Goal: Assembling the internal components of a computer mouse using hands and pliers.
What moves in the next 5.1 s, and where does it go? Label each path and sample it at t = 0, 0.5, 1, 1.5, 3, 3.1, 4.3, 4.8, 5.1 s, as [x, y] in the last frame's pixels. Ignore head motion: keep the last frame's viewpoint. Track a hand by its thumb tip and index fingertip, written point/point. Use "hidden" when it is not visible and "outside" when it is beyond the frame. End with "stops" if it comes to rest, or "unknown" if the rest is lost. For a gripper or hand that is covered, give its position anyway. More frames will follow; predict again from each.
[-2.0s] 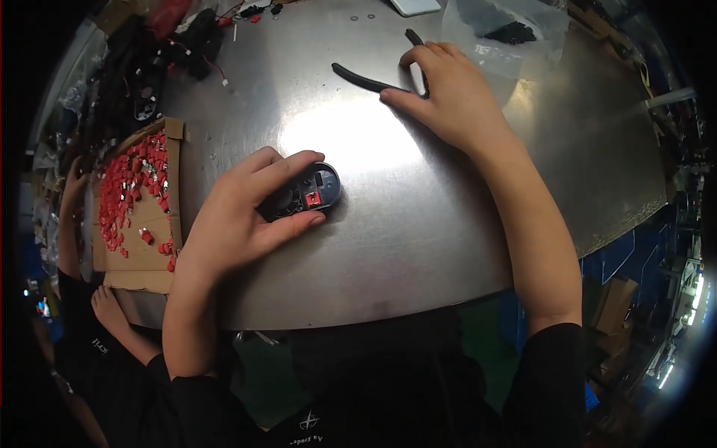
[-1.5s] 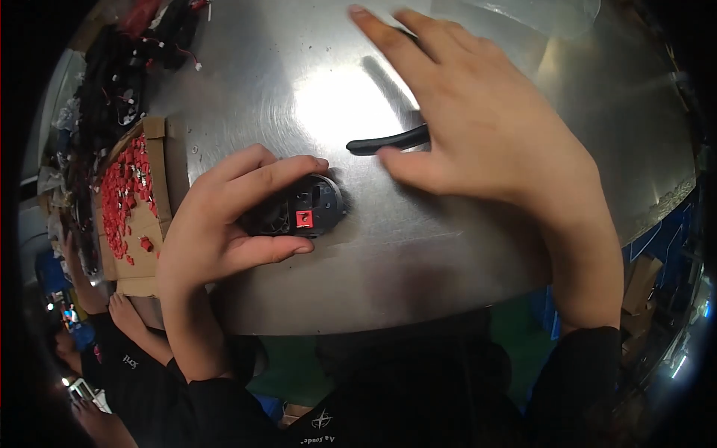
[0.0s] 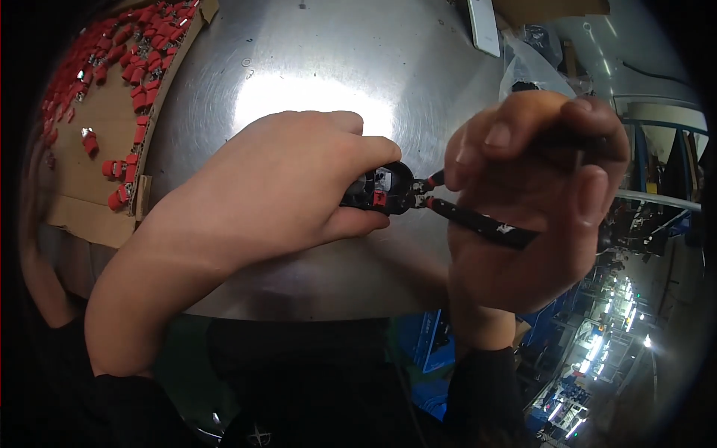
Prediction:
black mouse shell with wire: [375, 188] [382, 190] [385, 191] [386, 191] [403, 202] [403, 203] hidden [391, 202] [388, 200]
black-handled cutting pliers: [459, 202] [444, 203] [433, 204] [444, 193] [397, 214] [397, 214] [432, 248] [496, 209] [480, 212]
left hand: [368, 214]/[375, 170] [360, 214]/[379, 168] [359, 214]/[371, 177] [362, 210]/[366, 177] [359, 204]/[352, 194] [358, 213]/[358, 192] [355, 232]/[359, 211] [377, 228]/[391, 175] [380, 229]/[385, 178]
right hand: [611, 218]/[573, 89] [617, 214]/[544, 45] [616, 226]/[558, 57] [623, 163]/[521, 65] [487, 334]/[490, 323] [487, 336]/[492, 325] [547, 347]/[521, 347] [634, 259]/[568, 115] [568, 216]/[511, 111]

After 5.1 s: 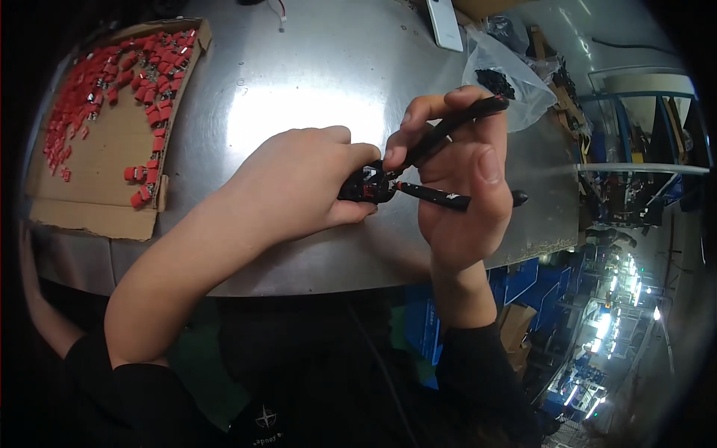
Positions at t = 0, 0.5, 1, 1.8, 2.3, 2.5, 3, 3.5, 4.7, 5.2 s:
black mouse shell with wire: [365, 184] [376, 183] [377, 184] [379, 180] [369, 184] [369, 187] [368, 198] [354, 190] [395, 176] [388, 184]
black-handled cutting pliers: [423, 170] [421, 188] [416, 188] [400, 218] [430, 194] [433, 200] [436, 213] [441, 145] [518, 163] [474, 166]
left hand: [361, 209]/[361, 167] [362, 206]/[355, 175] [366, 204]/[364, 172] [364, 203]/[348, 176] [362, 206]/[353, 172] [356, 211]/[368, 161] [360, 219]/[359, 180] [343, 214]/[359, 161] [372, 195]/[375, 143] [381, 209]/[373, 169]
right hand: [491, 158]/[442, 92] [537, 206]/[465, 108] [535, 192]/[463, 109] [481, 267]/[456, 194] [546, 255]/[483, 142] [545, 248]/[472, 152] [522, 296]/[438, 177] [413, 156]/[420, 118] [546, 173]/[541, 118] [538, 170]/[485, 117]

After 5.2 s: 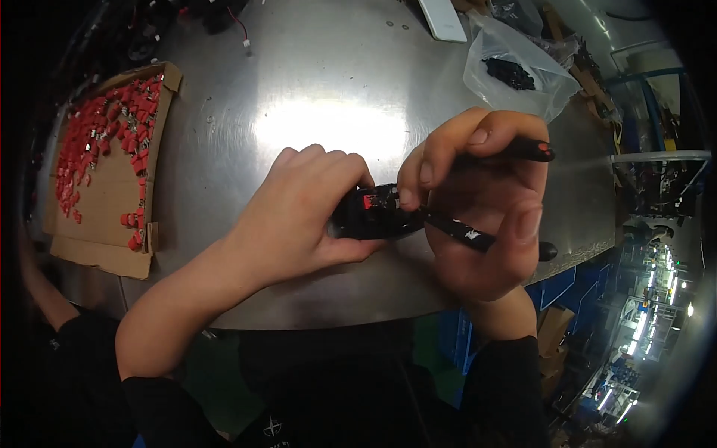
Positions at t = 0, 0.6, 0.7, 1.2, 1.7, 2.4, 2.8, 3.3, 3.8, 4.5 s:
black mouse shell with wire: [378, 213] [379, 210] [384, 211] [396, 208] [389, 210] [396, 211] [401, 217] [411, 229] [409, 212] [386, 202]
black-handled cutting pliers: [448, 206] [422, 219] [432, 217] [463, 242] [420, 223] [457, 219] [453, 216] [449, 214] [555, 214] [452, 226]
left hand: [372, 240]/[358, 197] [379, 244]/[389, 194] [378, 241]/[389, 191] [380, 240]/[382, 196] [382, 241]/[381, 199] [383, 237]/[376, 202] [379, 234]/[374, 210] [369, 242]/[377, 215] [378, 236]/[391, 198] [375, 236]/[377, 185]
right hand: [543, 210]/[469, 128] [494, 243]/[409, 132] [522, 225]/[427, 128] [551, 352]/[473, 162] [515, 247]/[414, 128] [523, 200]/[433, 177] [466, 262]/[468, 241] [446, 325]/[453, 316] [529, 283]/[447, 214] [529, 284]/[499, 163]

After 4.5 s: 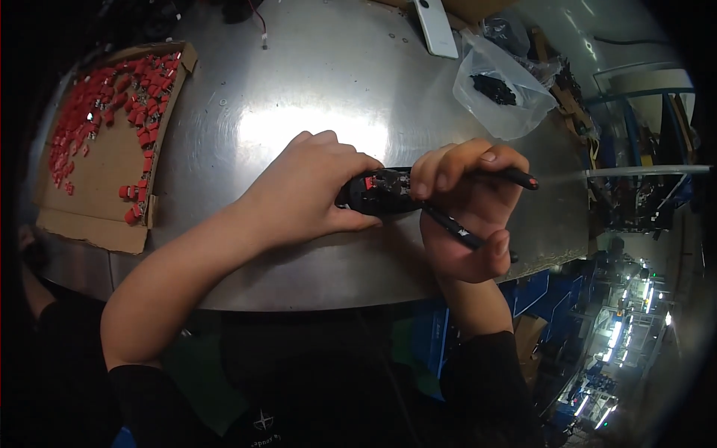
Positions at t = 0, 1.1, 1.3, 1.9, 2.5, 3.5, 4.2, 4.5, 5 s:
black mouse shell with wire: [381, 192] [397, 182] [382, 181] [352, 106] hidden hidden hidden hidden hidden
black-handled cutting pliers: [446, 207] [479, 175] [476, 125] [443, 122] [458, 140] stops
black mouse shell with wire: [237, 9] [237, 9] [237, 9] [237, 9] [237, 9] [306, 47] [350, 151] [355, 150] [373, 114]
red switch with metal stem: hidden hidden hidden hidden hidden hidden hidden [114, 101] [350, 117]
left hand: [369, 222]/[374, 176] [376, 218]/[376, 165] [361, 211]/[368, 158] [340, 139]/[339, 77] unknown
right hand: [514, 250]/[488, 154] [501, 203]/[527, 123] [429, 119]/[486, 68] [411, 122]/[453, 82] [390, 112]/[419, 88] [398, 107]/[423, 75] [366, 132]/[352, 140] [369, 133]/[356, 140] [374, 127]/[355, 124]

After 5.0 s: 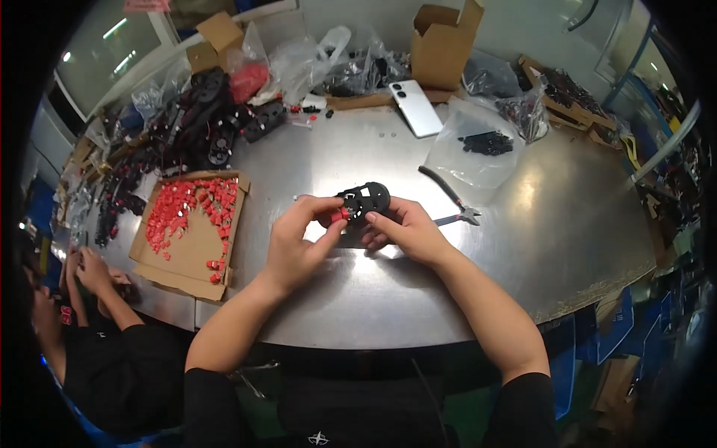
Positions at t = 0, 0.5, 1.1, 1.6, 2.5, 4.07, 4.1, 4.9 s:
black mouse shell with wire: [362, 206] [343, 224] [342, 234] [338, 231] [349, 236] [323, 237] [324, 237] [339, 248]
red switch with metal stem: [341, 213] [343, 221] [342, 230] [343, 233] [367, 236] hidden hidden [348, 264]
left hand: [338, 221]/[337, 205] [333, 229]/[332, 218] [344, 237]/[340, 221] [342, 247]/[342, 221] [340, 242]/[345, 204] [338, 260]/[352, 237] [339, 260]/[353, 237] [344, 272]/[358, 237]
right hand: [367, 215]/[358, 215] [359, 245]/[352, 240] [358, 253]/[351, 243] [358, 254]/[351, 235] [362, 242]/[369, 235] [360, 258]/[354, 245] [360, 259]/[355, 247] [365, 274]/[356, 237]

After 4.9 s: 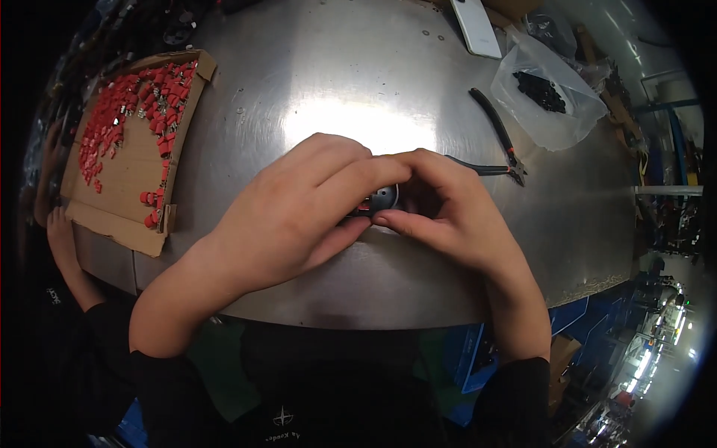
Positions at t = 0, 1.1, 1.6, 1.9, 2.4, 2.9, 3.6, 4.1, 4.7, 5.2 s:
black mouse shell with wire: [374, 199] [370, 215] [375, 210] [396, 200] hidden hidden hidden hidden [380, 196] [355, 214]
small red square piece: hidden hidden hidden hidden hidden hidden hidden [128, 186] [302, 67] [389, 155]
red switch with metal stem: hidden hidden hidden hidden hidden [130, 143] [128, 175] [130, 182] [125, 148] [125, 148]
left hand: [354, 221]/[396, 176] [347, 241]/[369, 180] [363, 235]/[369, 185] [382, 230]/[383, 187] [390, 208]/[403, 182] [367, 215]/[392, 189] [378, 195]/[385, 179] [373, 204]/[385, 181] [374, 226]/[375, 178] [354, 242]/[363, 189]
right hand: [384, 226]/[377, 167] [374, 231]/[383, 199] [412, 210]/[401, 182] [396, 152]/[388, 127] [125, 136]/[124, 130] [137, 142]/[139, 135] [134, 174]/[128, 166] [134, 184]/[129, 180] [297, 89]/[304, 72] [413, 165]/[413, 140]

